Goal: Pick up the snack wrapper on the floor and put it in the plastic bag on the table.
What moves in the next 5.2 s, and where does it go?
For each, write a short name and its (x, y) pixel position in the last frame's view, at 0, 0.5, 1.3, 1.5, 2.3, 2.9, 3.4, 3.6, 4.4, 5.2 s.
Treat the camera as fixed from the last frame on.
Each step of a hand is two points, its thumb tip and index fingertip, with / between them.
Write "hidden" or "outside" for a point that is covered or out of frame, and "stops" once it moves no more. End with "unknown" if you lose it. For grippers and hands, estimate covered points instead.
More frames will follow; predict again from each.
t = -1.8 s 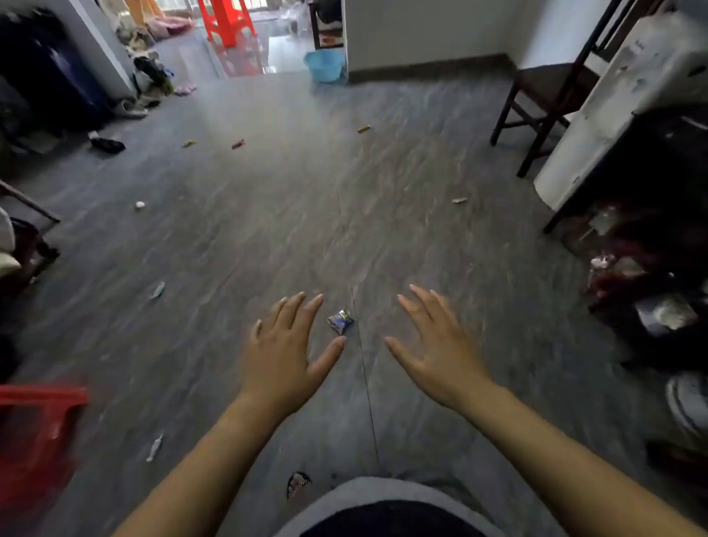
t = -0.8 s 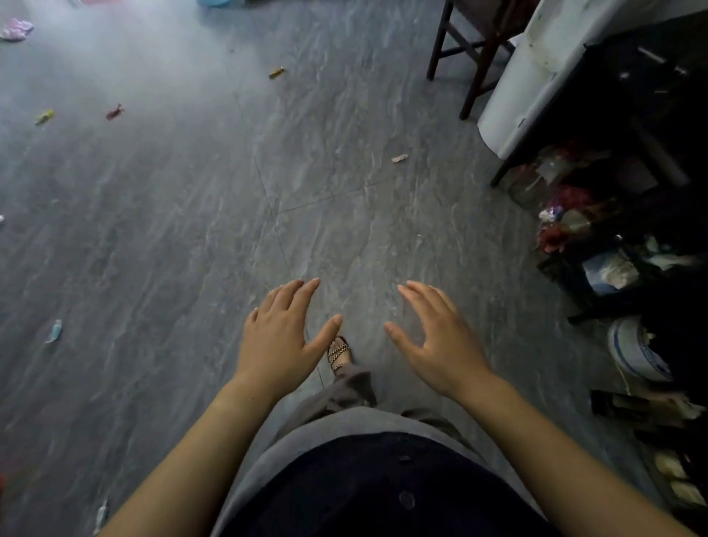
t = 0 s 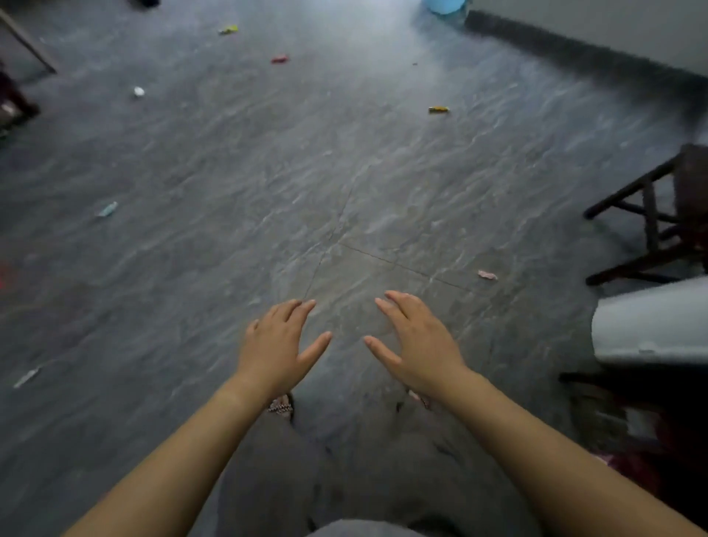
blue triangular snack packet: (261, 352) (261, 352) (261, 352) (261, 352) (294, 344) (328, 321) (540, 298) (594, 273) (523, 213) (465, 261)
left hand: (330, 333)/(313, 298) (314, 346)/(300, 338) (291, 355)/(283, 345) (276, 351)/(266, 344) (303, 347)/(295, 341) (341, 324)/(330, 312) (563, 320)/(543, 287) (613, 297)/(600, 266) (529, 221)/(529, 210) (468, 268)/(467, 259)
right hand: (367, 335)/(378, 295) (333, 340)/(332, 321) (311, 351)/(307, 337) (312, 351)/(308, 337) (332, 351)/(329, 339) (378, 319)/(385, 295) (589, 355)/(596, 324) (639, 345)/(632, 325) (549, 247)/(554, 243) (482, 286)/(486, 281)

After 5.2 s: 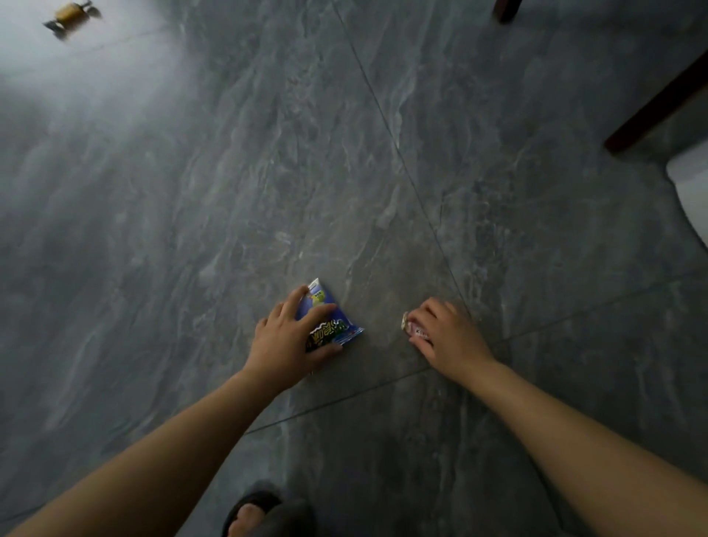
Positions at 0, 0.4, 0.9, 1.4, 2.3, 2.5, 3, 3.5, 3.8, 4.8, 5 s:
blue triangular snack packet: (325, 321) (276, 250) hidden hidden hidden hidden hidden hidden hidden hidden hidden
pink wrapped candy: (416, 328) (414, 266) hidden hidden hidden hidden hidden hidden hidden hidden hidden
left hand: (340, 345)/(331, 307) (308, 274)/(290, 238) unknown
right hand: (413, 343)/(412, 323) (398, 272)/(407, 255) unknown

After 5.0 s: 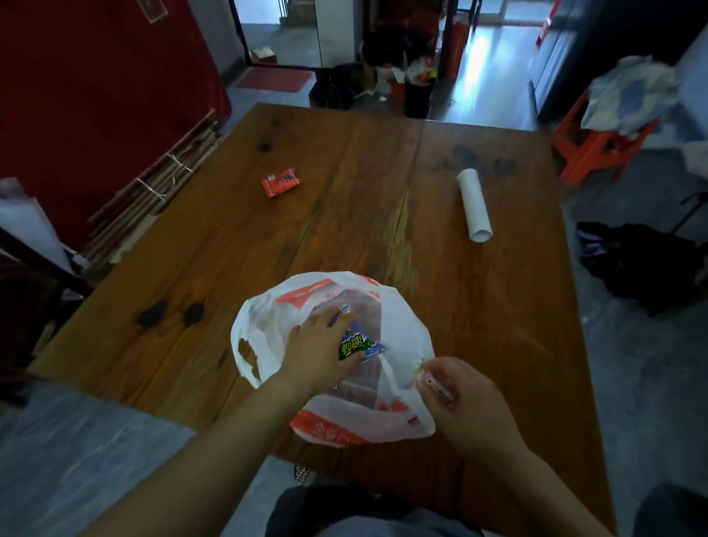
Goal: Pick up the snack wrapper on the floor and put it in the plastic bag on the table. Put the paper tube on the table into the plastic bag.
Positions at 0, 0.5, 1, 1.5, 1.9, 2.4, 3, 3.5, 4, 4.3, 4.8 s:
blue triangular snack packet: (355, 341) (341, 348) stops
pink wrapped candy: (437, 386) (411, 349) (410, 335) (326, 310) (310, 301) hidden hidden hidden hidden hidden hidden
white plastic bag with red print: (334, 357) (346, 350) (342, 351) (343, 359) (349, 365) (361, 352) stops
left hand: (365, 351)/(352, 309) (311, 287)/(306, 273) (313, 280)/(315, 279) (304, 272)/(309, 273) (310, 278)/(320, 271) (338, 371)/(364, 336) outside outside outside outside/(703, 342) (544, 274)/(508, 262)
right hand: (419, 384)/(417, 367) (394, 344)/(391, 335) (393, 333)/(395, 320) (315, 304)/(323, 293) (314, 298)/(345, 296) (347, 426)/(394, 411) outside outside outside outside (614, 237)/(590, 221)

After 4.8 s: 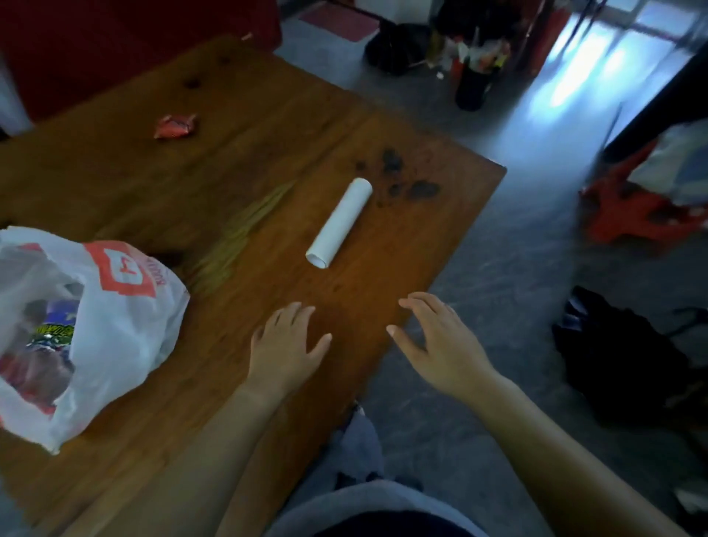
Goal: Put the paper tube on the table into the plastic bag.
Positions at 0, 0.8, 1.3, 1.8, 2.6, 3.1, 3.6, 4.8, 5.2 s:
white paper tube: (340, 223) (342, 226) (358, 234) (355, 244) outside outside hidden outside outside
left hand: (329, 333)/(311, 303) (309, 303)/(292, 284) (326, 289)/(295, 281) (330, 285)/(298, 288) outside outside unknown
right hand: (387, 325)/(397, 293) (320, 247)/(318, 242) (357, 246)/(329, 206) (338, 251)/(310, 219) outside outside unknown

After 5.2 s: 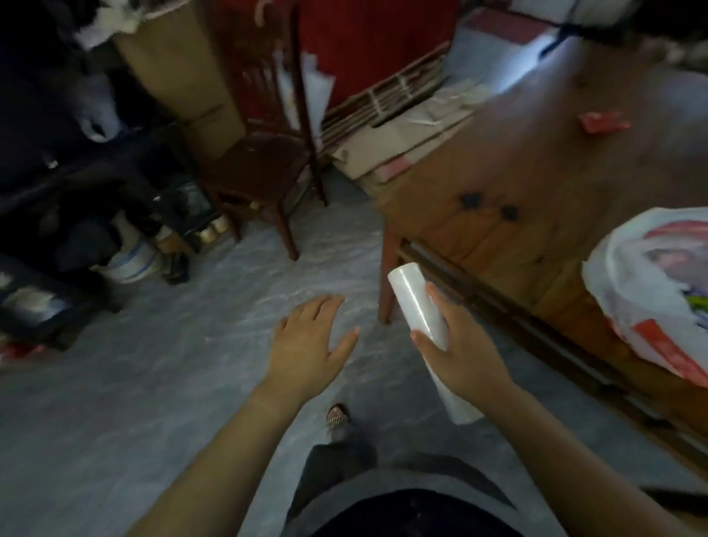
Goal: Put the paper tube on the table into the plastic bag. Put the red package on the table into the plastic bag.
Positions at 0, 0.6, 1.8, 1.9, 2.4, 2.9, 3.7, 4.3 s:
white paper tube: (434, 342) outside outside hidden hidden hidden hidden outside
red snack package: (603, 122) (603, 122) (603, 122) (603, 122) (603, 122) (601, 123) (585, 163) (664, 172)
white plastic bag with red print: (655, 293) (655, 293) (674, 319) (680, 320) (695, 314) stops
left hand: (357, 328)/(341, 297) (629, 237)/(636, 216) outside outside (624, 154)/(617, 149) (565, 136)/(570, 127) (561, 137)/(567, 131) (604, 169)/(612, 158)
right hand: (411, 328)/(431, 279) outside outside outside (651, 150)/(660, 137) (602, 107)/(622, 93) (581, 151)/(600, 130) (663, 142)/(696, 138)

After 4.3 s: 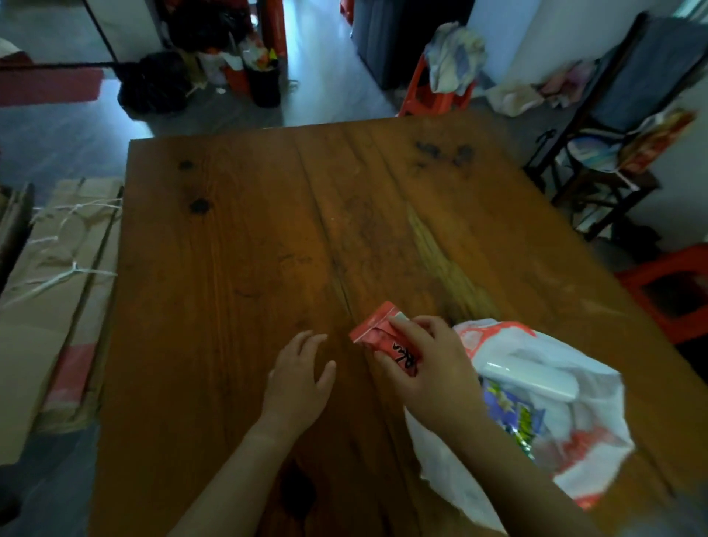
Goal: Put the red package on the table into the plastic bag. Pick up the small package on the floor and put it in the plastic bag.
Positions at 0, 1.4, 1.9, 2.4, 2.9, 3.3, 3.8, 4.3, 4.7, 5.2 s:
red snack package: (388, 338) (520, 400) (520, 400) hidden hidden hidden hidden hidden hidden hidden
left hand: (333, 358)/(323, 328) (606, 462)/(559, 396) outside unknown
right hand: (376, 352)/(390, 311) (635, 504)/(638, 453) outside unknown

